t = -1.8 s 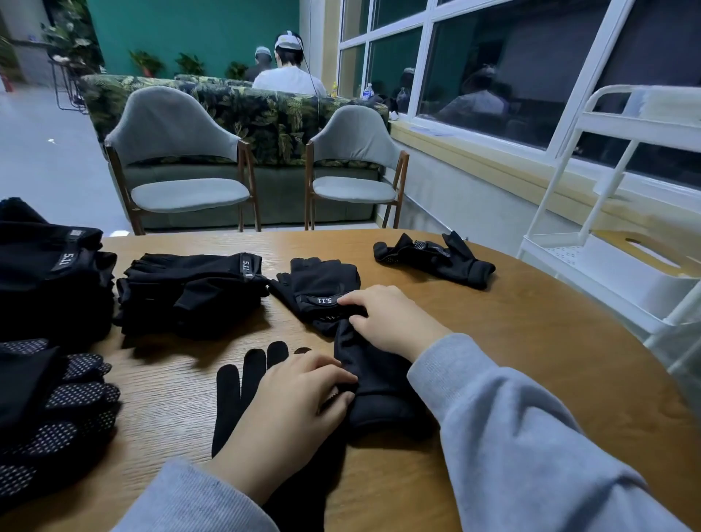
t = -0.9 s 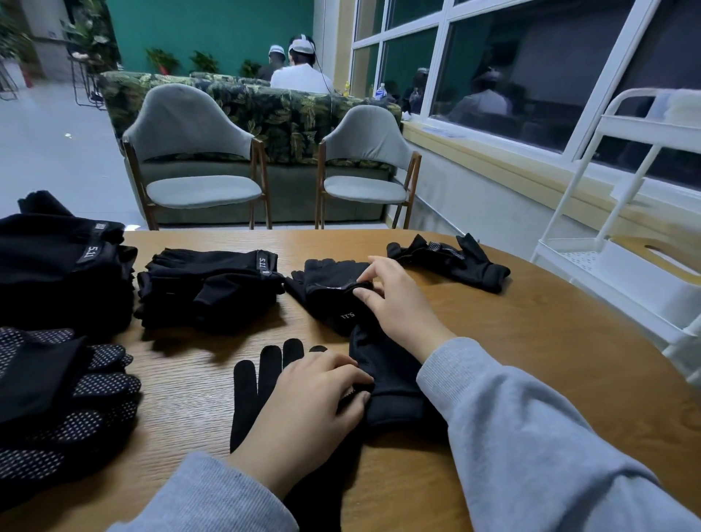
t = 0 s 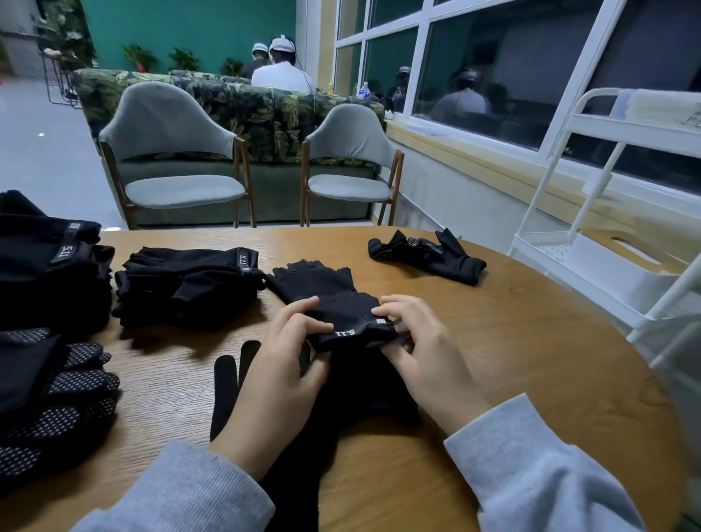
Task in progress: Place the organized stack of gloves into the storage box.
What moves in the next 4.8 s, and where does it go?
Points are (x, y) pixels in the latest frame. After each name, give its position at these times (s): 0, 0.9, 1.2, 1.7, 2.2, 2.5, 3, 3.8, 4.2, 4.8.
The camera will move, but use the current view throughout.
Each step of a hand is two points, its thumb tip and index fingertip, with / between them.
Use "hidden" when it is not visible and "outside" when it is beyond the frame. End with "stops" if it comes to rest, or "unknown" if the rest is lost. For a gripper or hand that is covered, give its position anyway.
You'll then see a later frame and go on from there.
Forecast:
black fingerless glove with 5.11 logo: (348, 318) (376, 352) (375, 353) (373, 351) (383, 349) (384, 349) (381, 311) (184, 254) (177, 214) (197, 250)
black fingerless glove: (370, 386) (370, 386) (370, 386) (380, 406) (388, 405) (389, 402) (390, 352) (172, 315) (167, 254) hidden
left hand: (322, 352)/(335, 334) (354, 406)/(367, 389) (367, 420)/(365, 390) (369, 405)/(364, 380) (366, 410)/(370, 364) (370, 409)/(379, 374) (332, 320)/(338, 306) (139, 254)/(154, 229) (127, 193)/(153, 160) (179, 228)/(178, 219)
right hand: (380, 337)/(370, 311) (412, 382)/(406, 377) (427, 389)/(400, 386) (394, 408)/(377, 361) (418, 398)/(397, 368) (395, 392)/(384, 371) (428, 314)/(428, 280) (263, 247)/(228, 235) (232, 228)/(214, 194) (233, 249)/(231, 225)

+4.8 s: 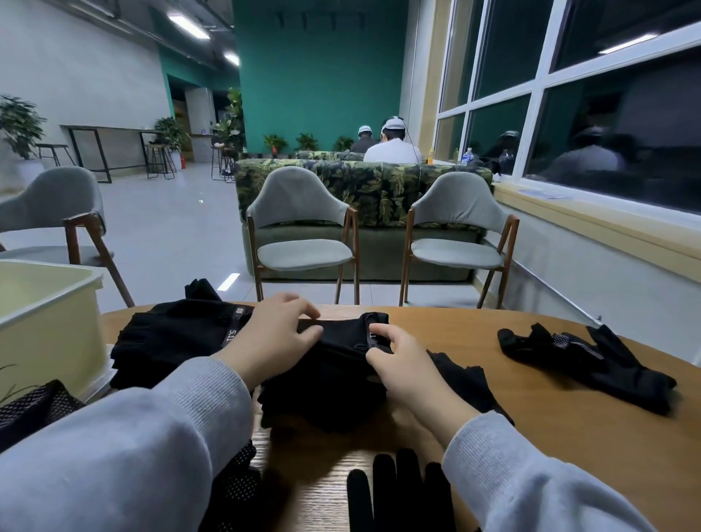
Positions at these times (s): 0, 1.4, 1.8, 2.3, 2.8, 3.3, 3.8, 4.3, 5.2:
black full-finger glove with dotted palm: (553, 349) (553, 349) (553, 349) (553, 349) (553, 349) (551, 351) (564, 390) (593, 472) (576, 525)
black fingerless glove: (624, 373) (624, 373) (624, 373) (624, 373) (624, 373) (622, 363) (642, 399) outside hidden
left hand: (323, 321)/(321, 310) (336, 374)/(323, 338) (378, 388)/(354, 341) (439, 463)/(421, 418) (449, 472)/(429, 406) (448, 470)/(425, 413) (444, 478)/(426, 415) outside/(420, 449) outside
right hand: (369, 346)/(367, 317) (374, 366)/(368, 326) (451, 385)/(443, 349) (579, 406)/(604, 371) (550, 376)/(599, 333) (556, 368)/(558, 361) (580, 414)/(580, 405) (631, 510)/(636, 502) (624, 511)/(609, 490)

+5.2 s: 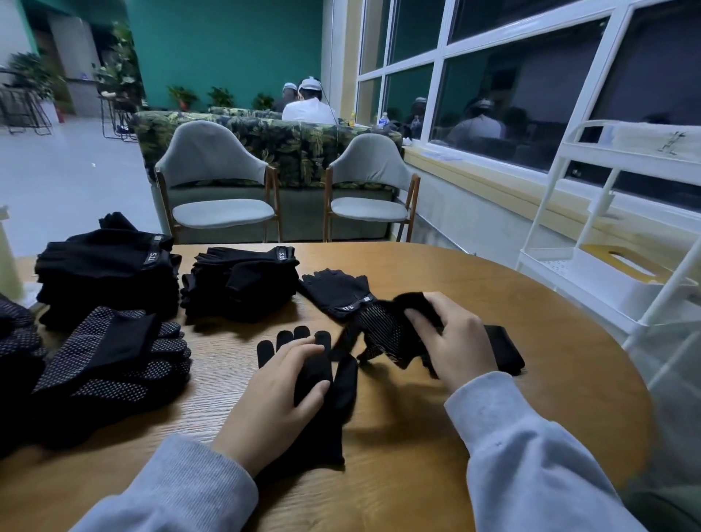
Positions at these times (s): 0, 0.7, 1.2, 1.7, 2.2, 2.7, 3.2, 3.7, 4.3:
black full-finger glove with dotted palm: (389, 327) (334, 317) (319, 311) (317, 322) (316, 294) (306, 352) (301, 384) (303, 389) (306, 391)
left hand: (329, 384)/(332, 349) (331, 370)/(315, 328) (310, 332)/(310, 293) (287, 318)/(310, 293) (275, 303)/(298, 289) (266, 368)/(282, 365) (264, 418)/(289, 421) (299, 460)/(291, 433) (301, 454)/(313, 413)
right hand: (409, 309)/(404, 302) (349, 302)/(346, 260) (322, 319)/(324, 259) (333, 306)/(334, 271) (333, 292)/(338, 283) (331, 353)/(332, 351) (343, 408)/(335, 410) (351, 410)/(330, 414) (357, 372)/(338, 369)

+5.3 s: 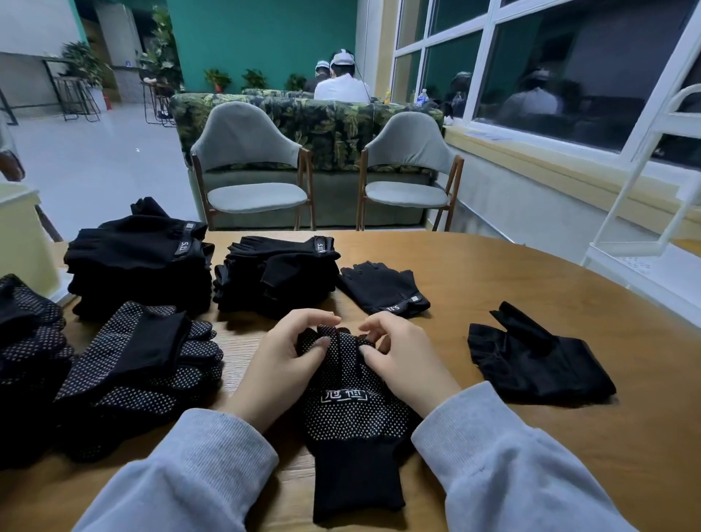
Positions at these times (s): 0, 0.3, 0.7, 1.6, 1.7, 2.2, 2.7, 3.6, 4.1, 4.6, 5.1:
black full-finger glove with dotted palm: (350, 408) (350, 408) (349, 408) (352, 408) (352, 408) (352, 406) (351, 412) (348, 413) (347, 412) (348, 384) (342, 377)
left hand: (326, 338)/(340, 321) (307, 339)/(336, 320) (319, 345)/(320, 330) (333, 364)/(339, 339) (331, 364)/(339, 334) (332, 374)/(330, 332) (344, 490)/(359, 407) (332, 469)/(340, 432) (334, 490)/(298, 461) (321, 416)/(341, 406) (307, 379)/(323, 360)
right hand: (361, 342)/(354, 328) (374, 332)/(362, 310) (347, 338)/(337, 325) (367, 350)/(363, 344) (366, 351)/(363, 333) (359, 360)/(359, 331) (366, 361)/(358, 325) (411, 473)/(379, 465) (406, 450)/(372, 422) (396, 419)/(370, 375) (365, 400)/(364, 353)

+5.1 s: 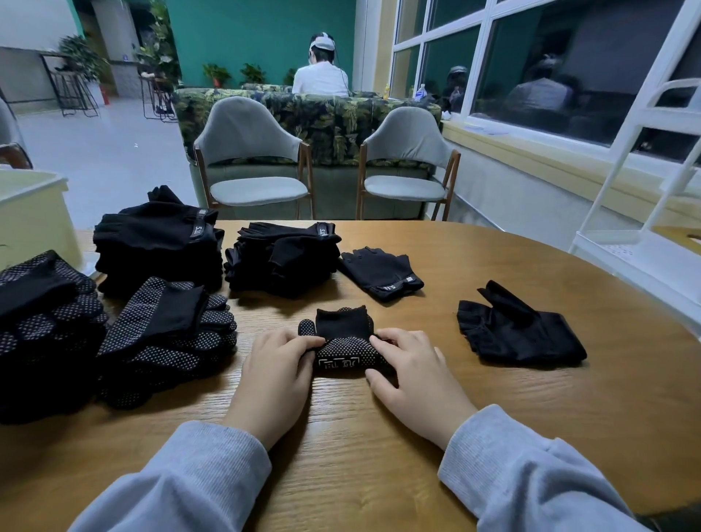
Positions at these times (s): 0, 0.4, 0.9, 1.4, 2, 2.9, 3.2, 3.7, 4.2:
black full-finger glove with dotted palm: (344, 343) (341, 344) (340, 340) (290, 362) (237, 372) (168, 297) (175, 293) (176, 300) (164, 308)
left hand: (313, 345)/(326, 330) (324, 349)/(322, 330) (323, 349)/(321, 308) (287, 345)/(267, 299) (210, 372)/(218, 377) (131, 303)/(149, 286) (130, 314)/(144, 291) (173, 320)/(183, 279) (232, 323)/(233, 297)
right hand: (364, 362)/(364, 323) (351, 360)/(349, 323) (349, 343)/(343, 343) (309, 365)/(287, 353) (237, 353)/(243, 319) (181, 287)/(172, 272) (187, 296)/(182, 262) (190, 311)/(196, 274) (256, 326)/(263, 284)

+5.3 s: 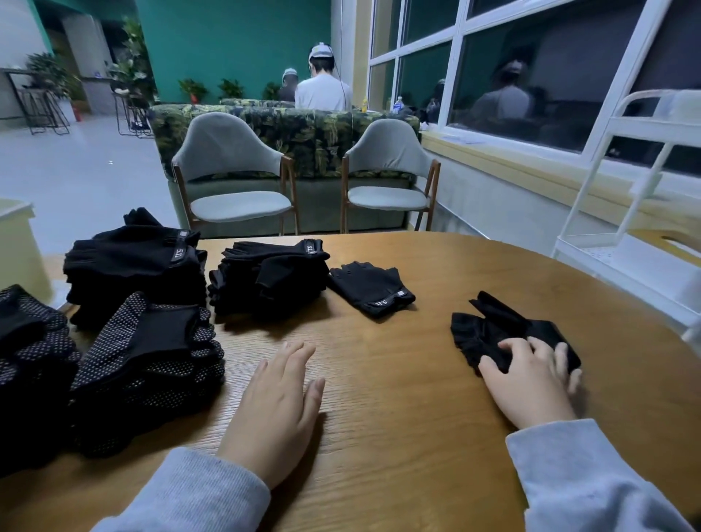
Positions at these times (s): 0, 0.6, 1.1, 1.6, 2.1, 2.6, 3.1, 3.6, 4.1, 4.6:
black fingerless glove: (509, 338) (412, 366) (372, 367) (340, 377) stops
black fingerless glove with 5.11 logo: (370, 289) (370, 289) (370, 289) (370, 289) (376, 289) (394, 298) (405, 299) (337, 327) (331, 356) (341, 366)
left hand: (317, 383)/(313, 332) (318, 383)/(316, 338) (349, 400)/(355, 385) (335, 391)/(334, 394) (334, 392)/(335, 396) (344, 407)/(358, 382) (345, 413)/(368, 391) (324, 378)/(310, 310) (332, 413)/(338, 395) (345, 450)/(338, 401)
right hand: (484, 353)/(496, 340) (457, 350)/(438, 348) (411, 375)/(396, 375) (395, 336)/(384, 305) (378, 324)/(378, 297) (392, 322)/(392, 318) (412, 300)/(413, 306) (356, 346)/(354, 344) (381, 379)/(357, 348) (386, 397)/(372, 384)

